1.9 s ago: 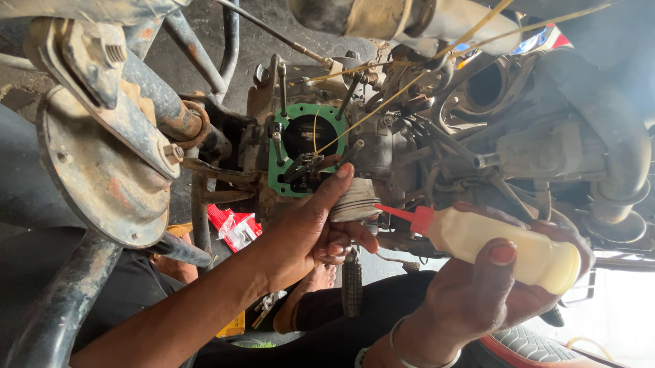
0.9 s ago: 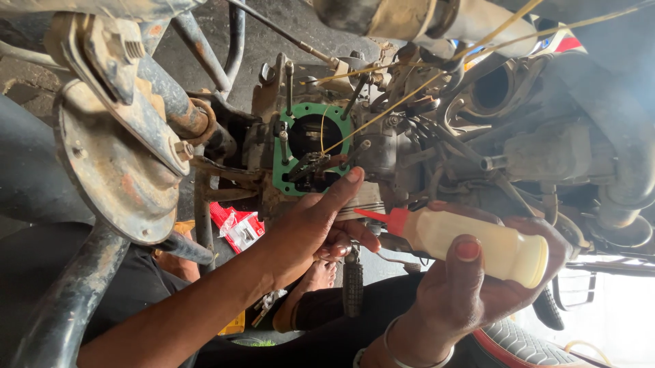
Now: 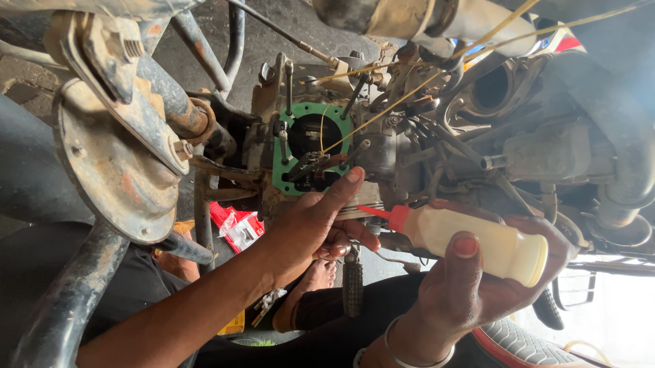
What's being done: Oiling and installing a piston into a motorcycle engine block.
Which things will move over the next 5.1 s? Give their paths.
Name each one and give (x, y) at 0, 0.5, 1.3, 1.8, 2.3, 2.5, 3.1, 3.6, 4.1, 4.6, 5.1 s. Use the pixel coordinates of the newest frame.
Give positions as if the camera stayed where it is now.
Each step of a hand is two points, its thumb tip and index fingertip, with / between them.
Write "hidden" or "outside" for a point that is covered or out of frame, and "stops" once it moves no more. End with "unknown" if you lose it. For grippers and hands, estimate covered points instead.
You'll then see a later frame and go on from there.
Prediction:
oil squeeze bottle with red nozzle: (469, 240) (482, 241) (491, 244) (492, 244) (474, 248) (469, 249) (461, 250) (467, 255) (462, 255) (490, 255) (488, 249)
right hand: (480, 239)/(513, 228) (490, 236)/(528, 226) (499, 238)/(534, 233) (495, 238)/(534, 236) (476, 246)/(524, 238) (468, 247)/(519, 239) (456, 245)/(509, 238) (465, 250)/(523, 243) (460, 256)/(523, 245) (493, 250)/(544, 245) (486, 244)/(538, 242)

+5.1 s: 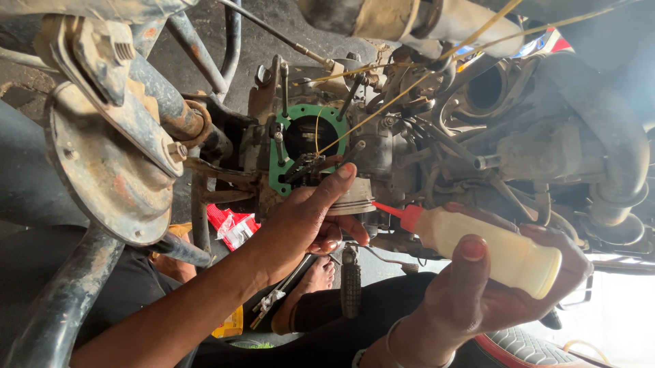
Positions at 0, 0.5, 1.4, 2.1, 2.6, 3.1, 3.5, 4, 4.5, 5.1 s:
silver piston: (351, 197) (351, 197) (351, 198) (353, 201) (361, 202) (394, 213) (392, 216) (387, 216) stops
oil squeeze bottle with red nozzle: (482, 247) (481, 247) (473, 249) (530, 269) (516, 267) (524, 280) (513, 278) (507, 278) (502, 282) (507, 275)
left hand: (346, 170)/(354, 220) (345, 169)/(356, 219) (345, 169)/(349, 220) (369, 207)/(368, 204) (376, 209)/(372, 165) (369, 234)/(403, 184) (368, 229)/(399, 186) (363, 228)/(393, 185) stops
right hand: (480, 242)/(532, 240) (481, 238)/(532, 238) (477, 244)/(530, 242) (557, 278)/(581, 250) (557, 290)/(557, 252) (550, 292)/(569, 268) (533, 282)/(554, 266) (525, 281)/(549, 270) (523, 285)/(550, 273) (528, 274)/(552, 267)

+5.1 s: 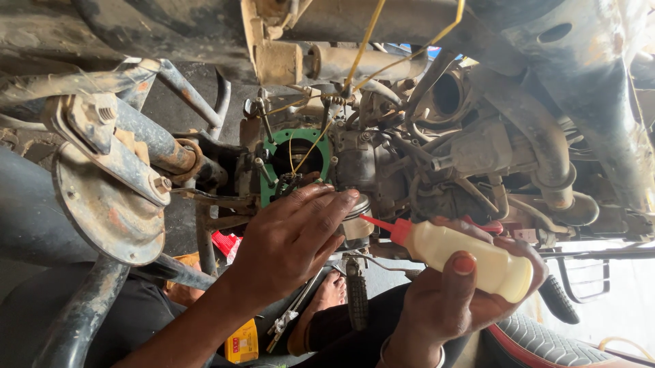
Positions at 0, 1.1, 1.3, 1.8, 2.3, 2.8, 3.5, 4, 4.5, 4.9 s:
silver piston: (355, 218) (352, 215) (350, 214) (341, 206) (341, 209) (340, 205) (338, 202) (329, 211) (326, 207) (321, 208)
oil squeeze bottle with red nozzle: (464, 258) (467, 249) (466, 247) (478, 249) (437, 246) (435, 255) (349, 299) (292, 315) (287, 284) (286, 303)
left hand: (343, 234)/(352, 189) (342, 237)/(346, 188) (341, 239)/(343, 185) (352, 222)/(333, 174) (347, 221)/(332, 177) (352, 217)/(332, 174) (348, 214)/(330, 171) (339, 222)/(319, 176) (338, 222)/(315, 173) (333, 224)/(311, 175)
right hand: (474, 253)/(506, 245) (478, 246)/(503, 238) (477, 245)/(502, 237) (485, 264)/(504, 241) (428, 273)/(441, 229) (418, 279)/(414, 231) (328, 304)/(349, 272) (279, 314)/(291, 292) (281, 280)/(286, 273) (284, 294)/(296, 275)

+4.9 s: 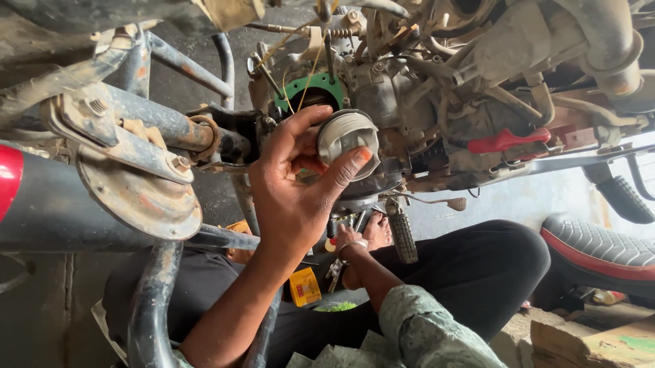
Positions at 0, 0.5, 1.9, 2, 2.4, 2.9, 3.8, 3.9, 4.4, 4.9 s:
silver piston: (348, 144) (346, 135) (315, 103) (308, 87) (260, 81) (279, 69) (301, 81) (303, 81) (311, 68) (308, 57)
left hand: (363, 157)/(330, 113) (362, 152)/(327, 102) (348, 151)/(290, 64) (331, 129)/(273, 48) (254, 104)/(236, 32) (282, 83)/(263, 42) (302, 94)/(288, 39) (305, 98)/(290, 41) (284, 85)/(274, 57) (266, 113)/(267, 97)
right hand: (332, 247)/(340, 229) (344, 217)/(347, 214) (353, 276)/(350, 264) (369, 288)/(355, 275) (408, 177)/(388, 166) (350, 80)/(354, 64) (334, 101)/(319, 37) (336, 102)/(321, 31) (330, 94)/(341, 26) (308, 95)/(330, 22)

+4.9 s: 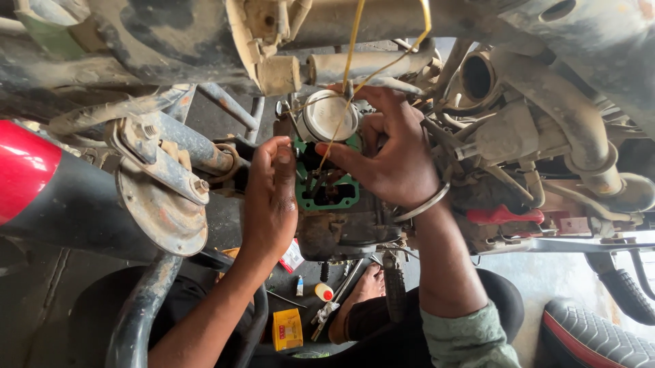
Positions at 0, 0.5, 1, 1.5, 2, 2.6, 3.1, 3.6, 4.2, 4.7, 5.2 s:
silver piston: (329, 117) (320, 120) (323, 120) (325, 119) (316, 127) (324, 149) (323, 132) (321, 138) (321, 137) (320, 133) (313, 125)
left hand: (285, 155)/(289, 140) (265, 141)/(302, 125) (269, 123)/(313, 120) (312, 139)/(301, 95) (298, 118)/(283, 97) (312, 114)/(321, 97) (317, 125)/(323, 96) (316, 129)/(321, 97) (318, 125)/(319, 98) (300, 120)/(314, 98) (256, 148)/(282, 140)
right hand: (324, 147)/(352, 92) (322, 150)/(327, 87) (328, 155)/(367, 134) (316, 151)/(343, 86) (323, 168)/(349, 92) (326, 188)/(334, 88) (314, 164)/(336, 96) (326, 175)/(336, 100) (324, 175)/(336, 98) (333, 169)/(336, 98) (321, 157)/(320, 91)

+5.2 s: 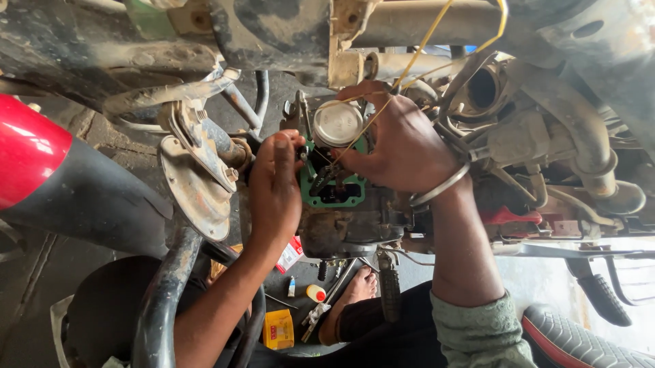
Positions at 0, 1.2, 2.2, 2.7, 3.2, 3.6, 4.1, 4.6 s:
silver piston: (338, 124) (333, 133) (343, 141) (343, 138) (344, 135) (346, 134) (347, 139) (348, 143)
left hand: (280, 143)/(300, 138) (296, 117)/(318, 141) (316, 127)/(335, 125) (319, 125)/(344, 134) (321, 122)/(347, 133) (321, 121)/(347, 134) (322, 124)/(343, 132) (328, 127)/(344, 140)
right hand: (343, 155)/(347, 92) (329, 165)/(324, 96) (350, 205)/(350, 192) (324, 232)/(356, 176) (345, 206)/(360, 181) (346, 197)/(351, 185) (349, 196)/(354, 169) (327, 195)/(344, 168)

